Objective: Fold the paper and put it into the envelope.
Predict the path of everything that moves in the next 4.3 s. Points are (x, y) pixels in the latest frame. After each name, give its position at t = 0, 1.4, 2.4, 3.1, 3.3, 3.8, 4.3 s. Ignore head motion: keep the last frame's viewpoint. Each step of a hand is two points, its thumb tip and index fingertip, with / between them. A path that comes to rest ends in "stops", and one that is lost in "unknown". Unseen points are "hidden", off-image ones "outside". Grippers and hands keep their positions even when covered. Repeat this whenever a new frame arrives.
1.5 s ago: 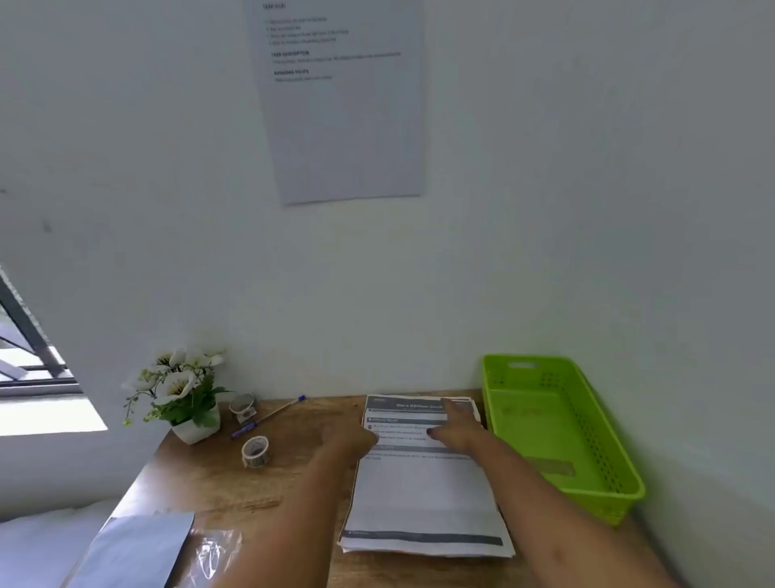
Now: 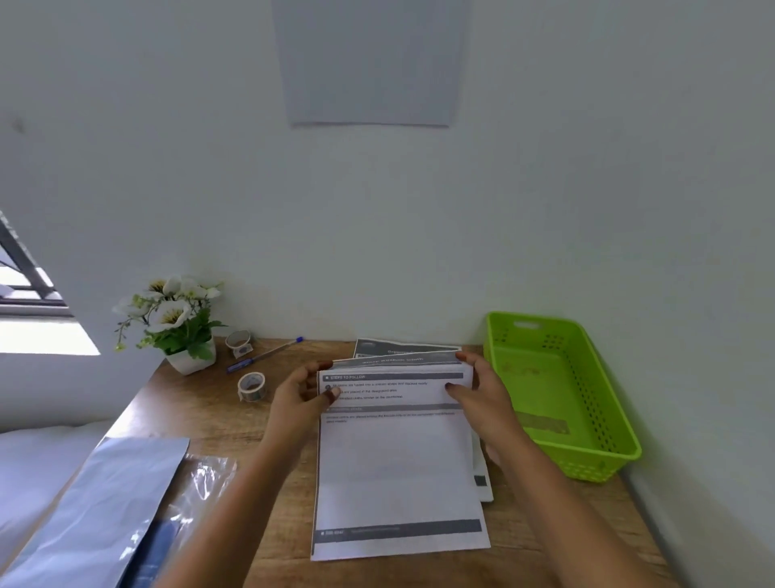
printed paper sheet: (400, 458) (403, 493) (446, 495) (389, 500) (402, 498) (393, 490) (391, 471)
left hand: (338, 391)/(335, 366) (361, 442)/(363, 438) (339, 426)/(333, 420) (327, 422)/(329, 419) (335, 433)/(336, 416) (321, 432)/(330, 444) (335, 444)/(340, 412)
right hand: (449, 389)/(454, 354) (448, 431)/(442, 433) (477, 424)/(478, 422) (470, 441)/(473, 449) (484, 427)/(482, 427) (468, 446)/(464, 450) (474, 436)/(451, 442)

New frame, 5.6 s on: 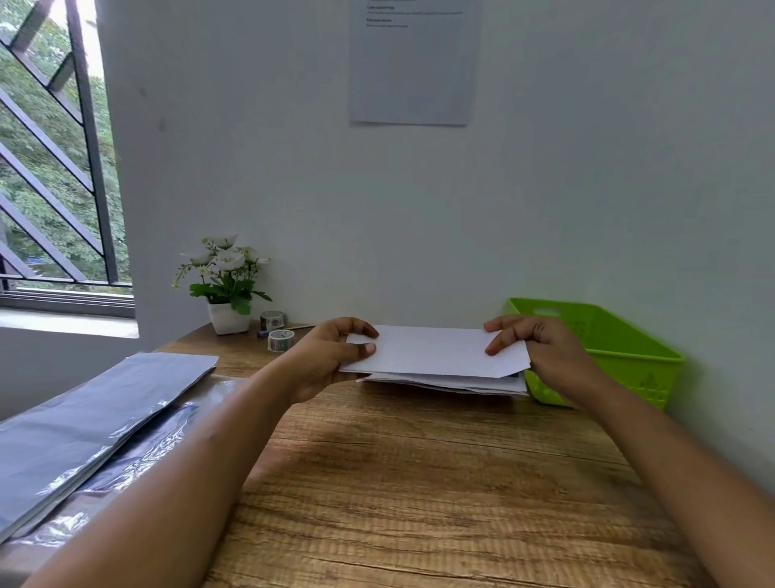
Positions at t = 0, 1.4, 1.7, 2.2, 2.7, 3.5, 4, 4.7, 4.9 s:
printed paper sheet: (436, 350) (438, 326) (446, 338) (450, 327) (429, 344) (490, 439) stops
white envelope: (91, 422) (91, 422) (91, 422) (91, 422) (91, 422) (91, 422) (111, 407) (121, 394) (148, 379)
left hand: (373, 344)/(379, 336) (370, 310)/(371, 312) (414, 331)/(419, 333) (399, 321)/(404, 322) (381, 337)/(398, 339) (281, 426)/(301, 412) (32, 452)/outside (64, 398)/(36, 389) (61, 347)/(30, 345)
right hand: (520, 351)/(491, 351) (515, 308)/(513, 317) (489, 313)/(480, 323) (502, 322)/(504, 324) (496, 351)/(454, 341) (306, 491)/(301, 419) (24, 484)/(89, 441) (86, 431)/(110, 365) (149, 401)/(123, 321)

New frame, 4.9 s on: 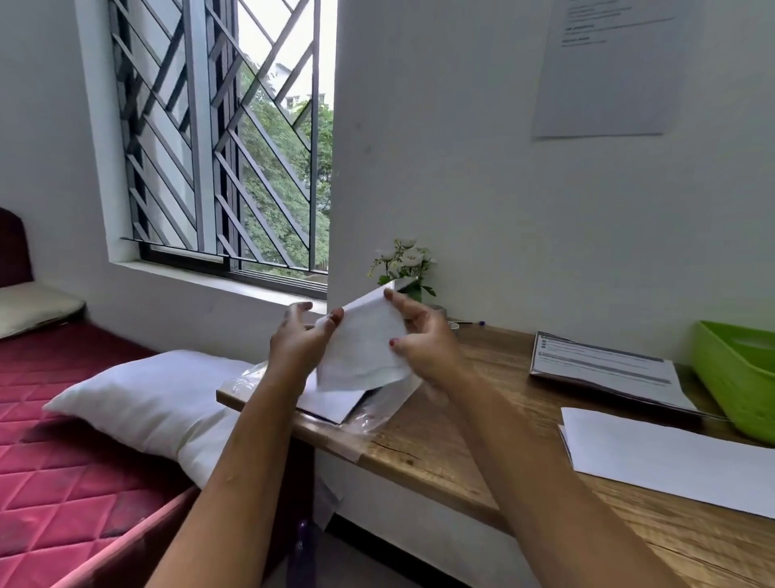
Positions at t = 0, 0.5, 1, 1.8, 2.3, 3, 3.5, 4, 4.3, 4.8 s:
printed paper sheet: (672, 458) (672, 458) (672, 458) (659, 479) (651, 485) (669, 452) (638, 471) (622, 454) (613, 466) (592, 425)
white envelope: (363, 342) (475, 287) (479, 381) (483, 377) (482, 375) (483, 377) (480, 375) (487, 356) (490, 369) (481, 360)
left hand: (336, 308)/(312, 306) (462, 285)/(446, 259) (576, 393)/(558, 379) (536, 387)/(544, 381) (541, 380)/(546, 370) (560, 425)/(565, 388) (547, 432)/(560, 373) (557, 434)/(574, 362) (569, 444)/(583, 381) (557, 431)/(567, 361)
right hand: (394, 353)/(380, 295) (547, 339)/(546, 299) (573, 395)/(561, 382) (619, 468)/(612, 442) (589, 466)/(594, 442) (612, 371)/(607, 354) (570, 394)/(573, 383) (560, 392)/(586, 372) (561, 383)/(599, 350) (607, 417)/(596, 384)

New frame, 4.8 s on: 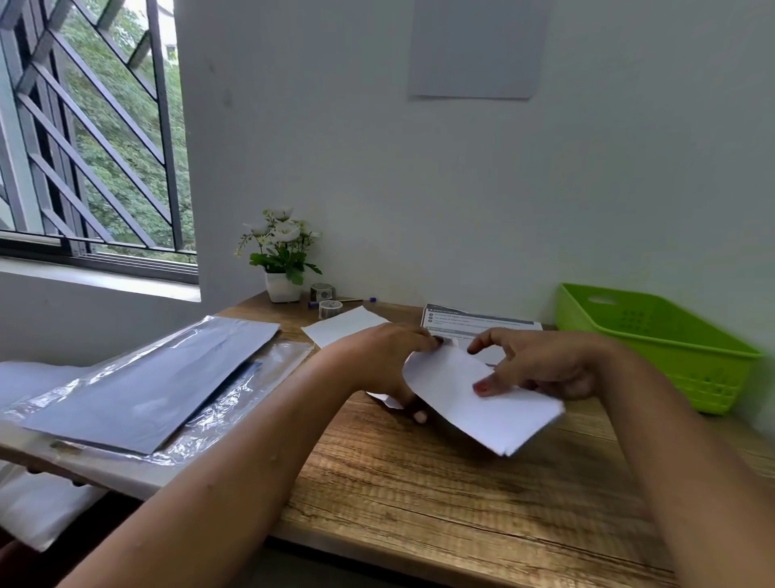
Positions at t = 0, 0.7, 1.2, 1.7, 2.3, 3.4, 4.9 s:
printed paper sheet: (466, 398) (442, 374) (435, 370) (442, 360) (441, 372) hidden hidden
white envelope: (361, 342) (369, 333) (377, 329) (378, 333) (383, 340) (394, 348) (405, 364)
left hand: (428, 412)/(442, 335) (434, 414)/(444, 329) (449, 415)/(456, 328) (462, 400)/(462, 332) (464, 408)/(467, 342) (431, 371)/(461, 350) (395, 404)/(389, 402)
right hand: (471, 394)/(465, 359) (451, 368)/(464, 342) (447, 336)/(461, 316) (435, 357)/(448, 314) (449, 380)/(435, 349) (433, 375)/(431, 357) (432, 398)/(425, 395)

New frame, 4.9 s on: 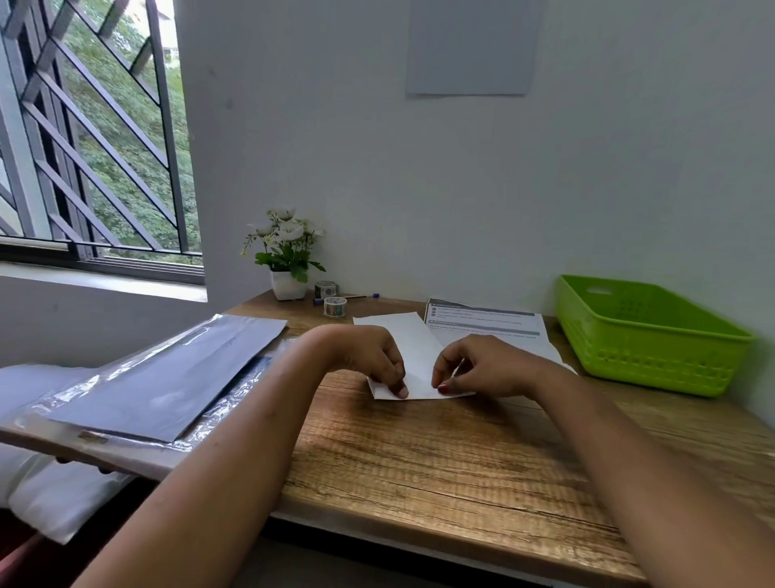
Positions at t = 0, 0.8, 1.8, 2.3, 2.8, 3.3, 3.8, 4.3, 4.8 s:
white envelope: (409, 354) (404, 361) (413, 354) (438, 277) (443, 268) (438, 373) (431, 382) (429, 380) (421, 376)
left hand: (401, 393)/(395, 391) (376, 395)/(393, 388) (417, 391)/(380, 380) (430, 282)/(419, 286) (359, 266)/(365, 257) (363, 324)/(356, 326) (354, 336)/(344, 334) (473, 380)/(462, 352) (453, 367)/(434, 349)
right hand: (436, 386)/(429, 383) (450, 387)/(455, 375) (437, 389)/(455, 370) (448, 257)/(448, 276) (514, 263)/(515, 265) (499, 345)/(498, 336) (506, 362)/(506, 350) (506, 349)/(502, 341) (498, 366)/(490, 362)

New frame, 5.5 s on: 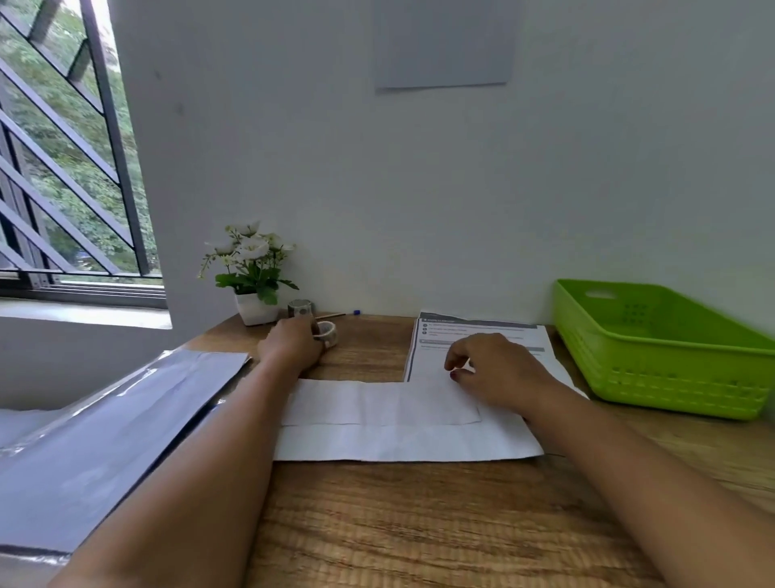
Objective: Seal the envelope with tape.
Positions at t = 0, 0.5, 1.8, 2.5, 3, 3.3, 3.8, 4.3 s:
small patterned tape roll: (323, 333) (463, 353) (456, 340) (449, 336) (465, 290) (481, 299) (450, 319) (450, 345)
left hand: (326, 340)/(317, 334) (448, 361)/(456, 350) (469, 350)/(462, 306) (456, 357)/(455, 321) (484, 357)/(480, 278) (484, 364)/(473, 265) (437, 293)/(438, 293) (444, 341)/(454, 349)
right hand: (452, 368)/(442, 366) (459, 337)/(452, 331) (466, 321)/(464, 328) (462, 325)/(463, 322) (486, 288)/(487, 296) (485, 289)/(480, 309) (474, 313)/(472, 320) (467, 325)/(466, 338)

